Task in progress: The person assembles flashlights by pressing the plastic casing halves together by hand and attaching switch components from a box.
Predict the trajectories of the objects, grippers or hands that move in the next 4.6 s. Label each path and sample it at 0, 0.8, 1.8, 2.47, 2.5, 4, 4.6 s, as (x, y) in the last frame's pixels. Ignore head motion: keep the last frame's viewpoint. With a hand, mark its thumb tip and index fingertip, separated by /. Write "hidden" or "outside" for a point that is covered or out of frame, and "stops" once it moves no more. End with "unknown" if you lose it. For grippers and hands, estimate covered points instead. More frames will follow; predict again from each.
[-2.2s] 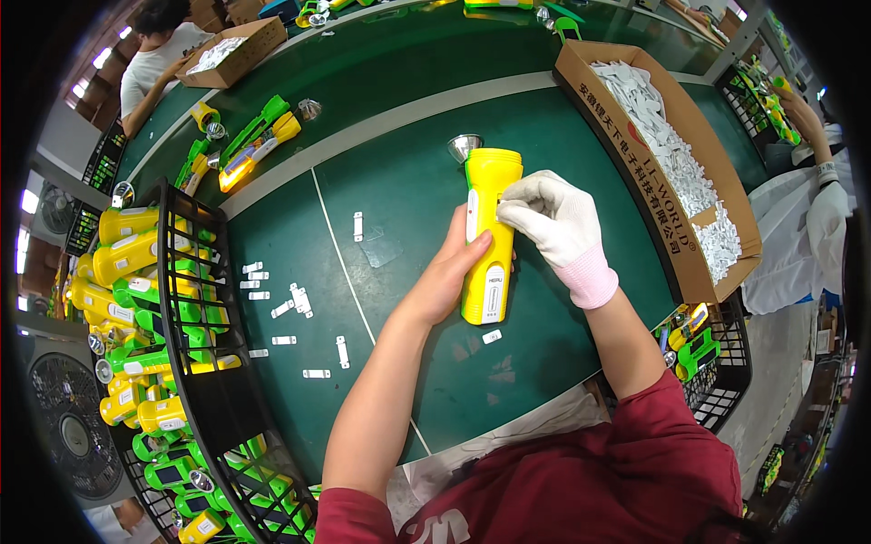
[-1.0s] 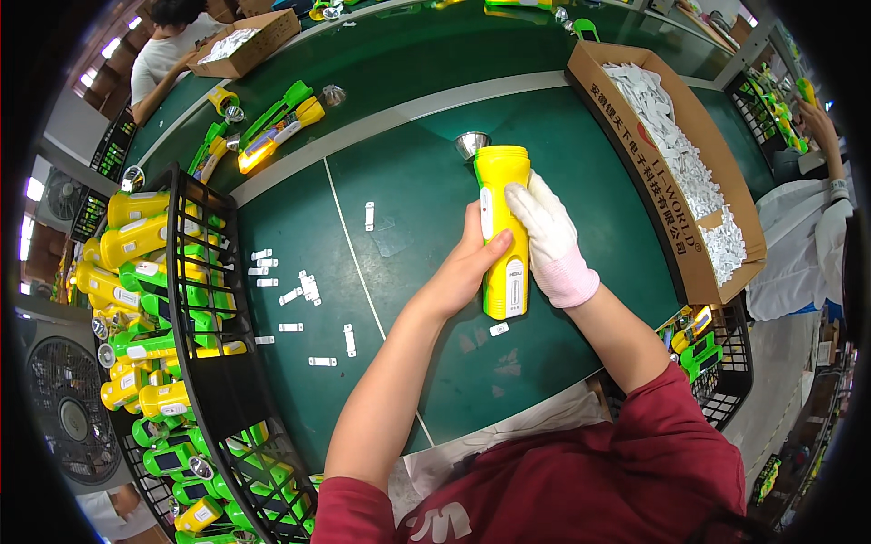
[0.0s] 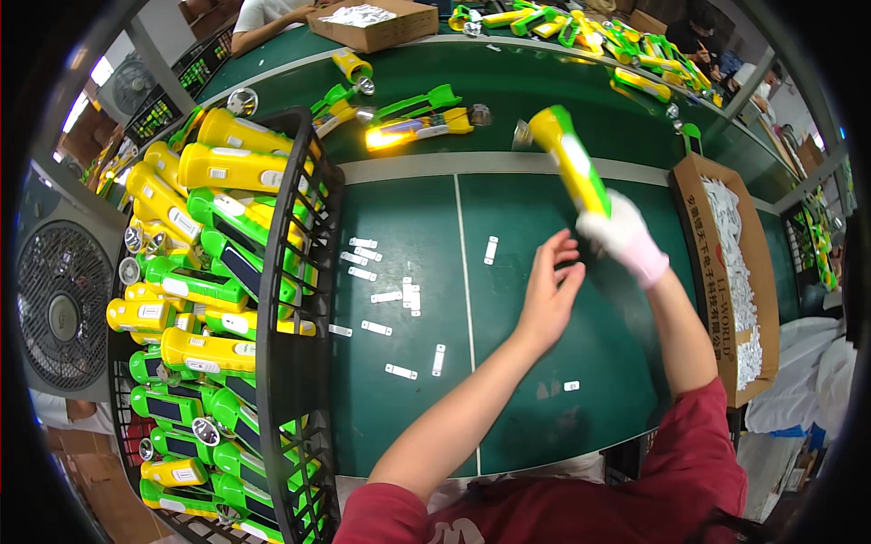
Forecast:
yellow and green flashlight: (572, 163) (599, 110) stops
yellow and green flashlight: (333, 112) (333, 112) hidden (569, 234) (582, 246) (591, 254) (560, 258)
left hand: (582, 267)/(571, 236) (593, 283)/(584, 258) (577, 280)/(573, 258) (531, 234)/(578, 254) (539, 236)/(588, 260) (577, 259)/(585, 240) (543, 234)/(587, 243)
right hand: (586, 216)/(596, 211) (406, 144)/(405, 97) (335, 130)/(326, 123) (571, 228)/(559, 206) (582, 248)/(572, 230) (580, 307)/(604, 244) (590, 305)/(603, 276)

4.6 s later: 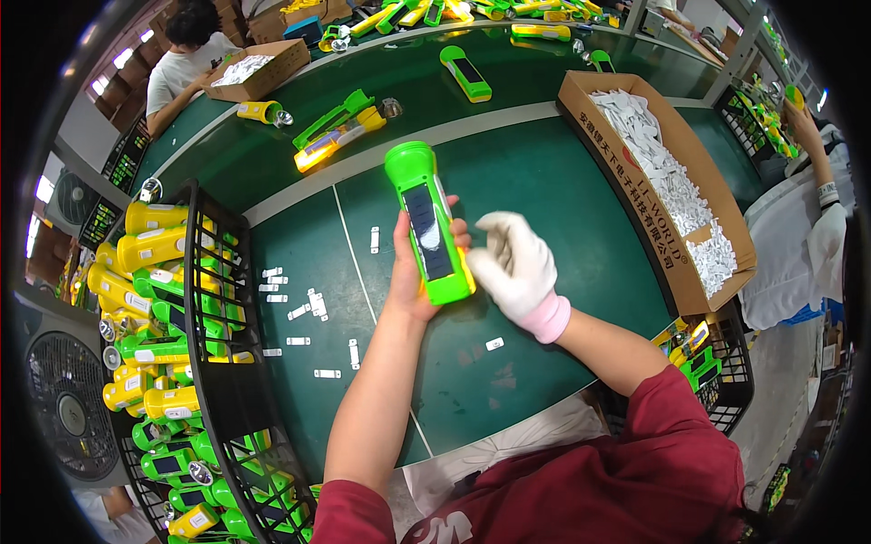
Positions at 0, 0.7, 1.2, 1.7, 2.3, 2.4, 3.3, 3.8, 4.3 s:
yellow and green flashlight: (429, 224) (468, 254) (434, 219) (437, 220) (439, 218) (441, 218) (445, 227) (450, 221) (459, 224)
left hand: (403, 209)/(457, 201) (445, 224)/(498, 250) (433, 213)/(460, 209) (438, 216)/(459, 207) (447, 217)/(458, 207) (459, 220)/(464, 210) (454, 226)/(454, 212) (464, 222)/(456, 209) (473, 237)/(462, 210)
right hand: (472, 258)/(479, 225) (526, 181)/(490, 189) (458, 275)/(459, 215) (463, 270)/(458, 215) (462, 265)/(461, 213) (465, 265)/(462, 212) (642, 141)/(647, 143) (629, 104)/(636, 119) (496, 216)/(489, 217)

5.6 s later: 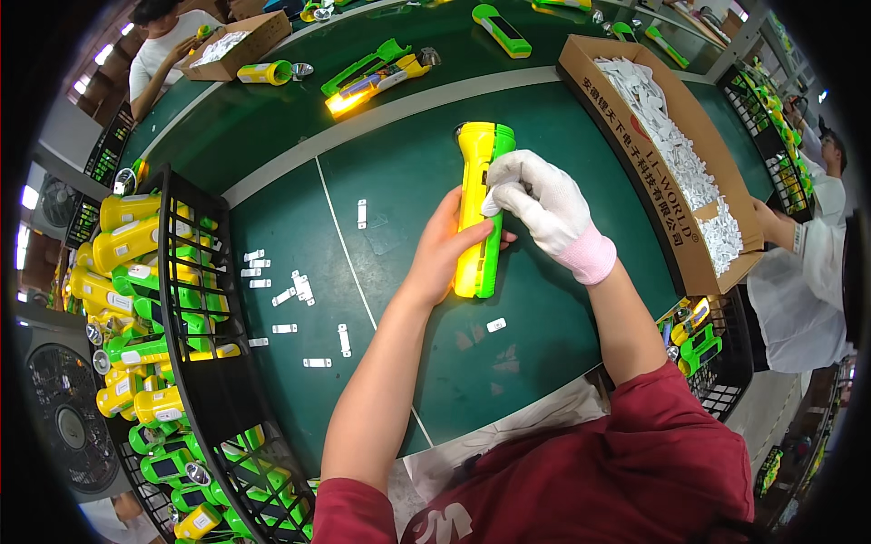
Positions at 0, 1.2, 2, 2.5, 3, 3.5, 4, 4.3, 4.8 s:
yellow and green flashlight: (480, 208) (485, 233) (478, 235) (498, 232) (485, 221) (474, 216) (426, 215) (408, 213) (433, 201)
white oval switch cover: (491, 201) (502, 214) (482, 212) (495, 203) (506, 193) (497, 183) (439, 200) (404, 183) (425, 190)
left hand: (488, 221)/(488, 188) (502, 226)/(492, 213) (489, 218)/(496, 210) (511, 250)/(491, 197) (480, 212)/(485, 187) (469, 205)/(474, 182) (405, 194)/(433, 175) (369, 188)/(404, 171) (430, 193)/(420, 162)
right hand: (504, 193)/(496, 183) (515, 179)/(510, 159) (499, 189)/(510, 151) (481, 210)/(477, 190) (481, 204)/(498, 210) (485, 212)/(485, 190) (438, 258)/(468, 227) (481, 265)/(491, 256) (483, 317)/(491, 313)

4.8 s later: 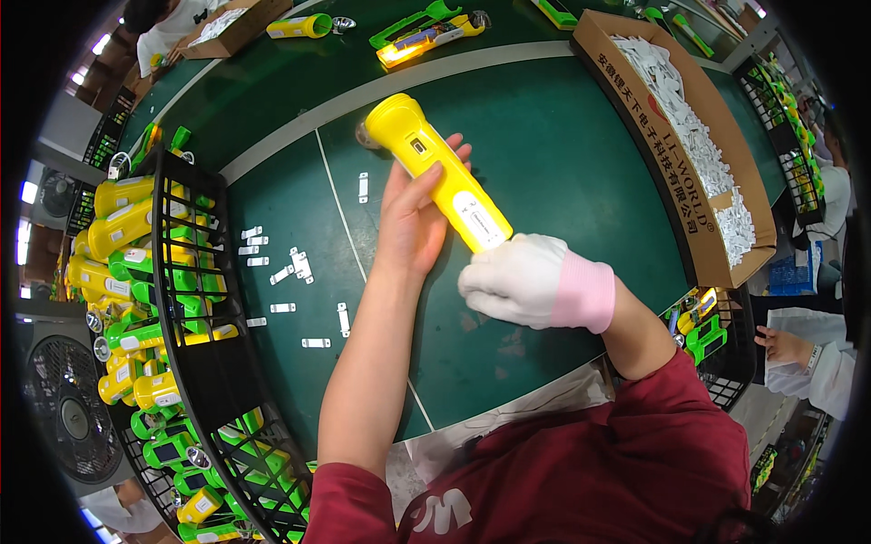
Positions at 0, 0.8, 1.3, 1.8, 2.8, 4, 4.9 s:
yellow and green flashlight: (438, 174) (488, 194) (494, 202) (482, 195) (516, 439) outside (410, 464)
white oval switch cover: (430, 163) (466, 176) (472, 187) (479, 254) (490, 439) hidden hidden
left hand: (436, 166)/(425, 134) (511, 201)/(492, 156) (506, 210)/(494, 166) (487, 195)/(477, 161) (539, 445)/(492, 405) outside (408, 487)/(398, 443)
right hand: (489, 298)/(498, 294) (501, 164)/(499, 160) (495, 176)/(491, 140) (475, 165)/(481, 127) (538, 437)/(518, 350) outside (469, 502)/(462, 469)

